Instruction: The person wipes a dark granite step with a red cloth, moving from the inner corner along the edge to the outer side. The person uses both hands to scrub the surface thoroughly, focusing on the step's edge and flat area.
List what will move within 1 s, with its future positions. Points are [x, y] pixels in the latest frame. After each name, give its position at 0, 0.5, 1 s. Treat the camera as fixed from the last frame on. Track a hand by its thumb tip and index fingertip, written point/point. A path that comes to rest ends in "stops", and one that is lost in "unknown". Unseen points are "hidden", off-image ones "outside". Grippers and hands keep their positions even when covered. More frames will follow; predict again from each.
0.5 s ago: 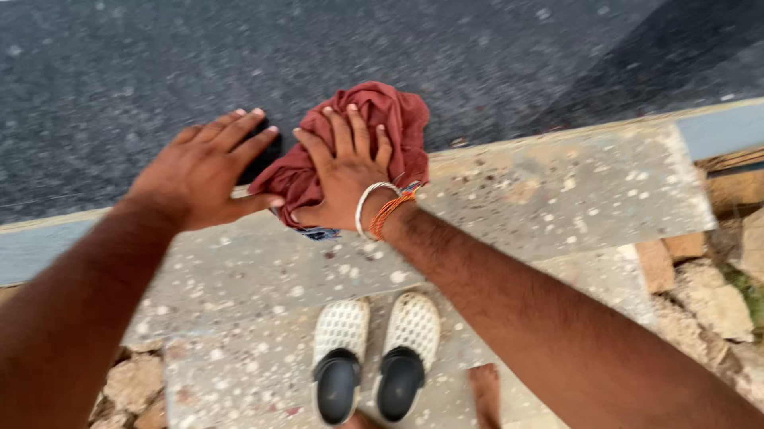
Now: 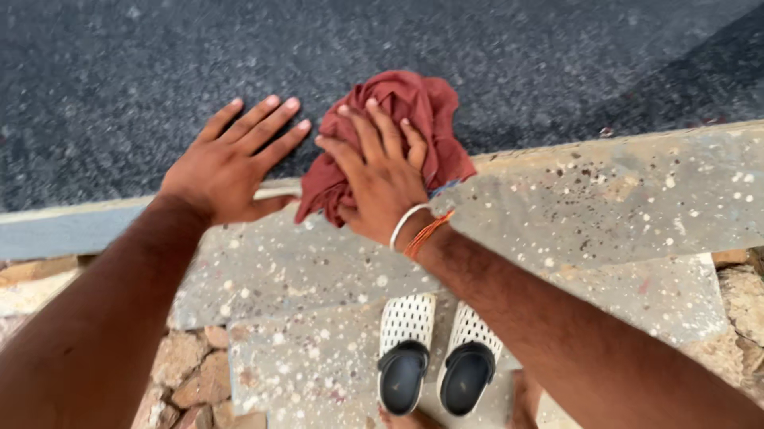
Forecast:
red cloth: [384, 141] [366, 154] [288, 254]
left hand: [290, 197]/[302, 120] [284, 190]/[295, 128] [240, 207]/[244, 127]
right hand: [344, 205]/[319, 137] [332, 209]/[298, 161] [271, 292]/[217, 250]

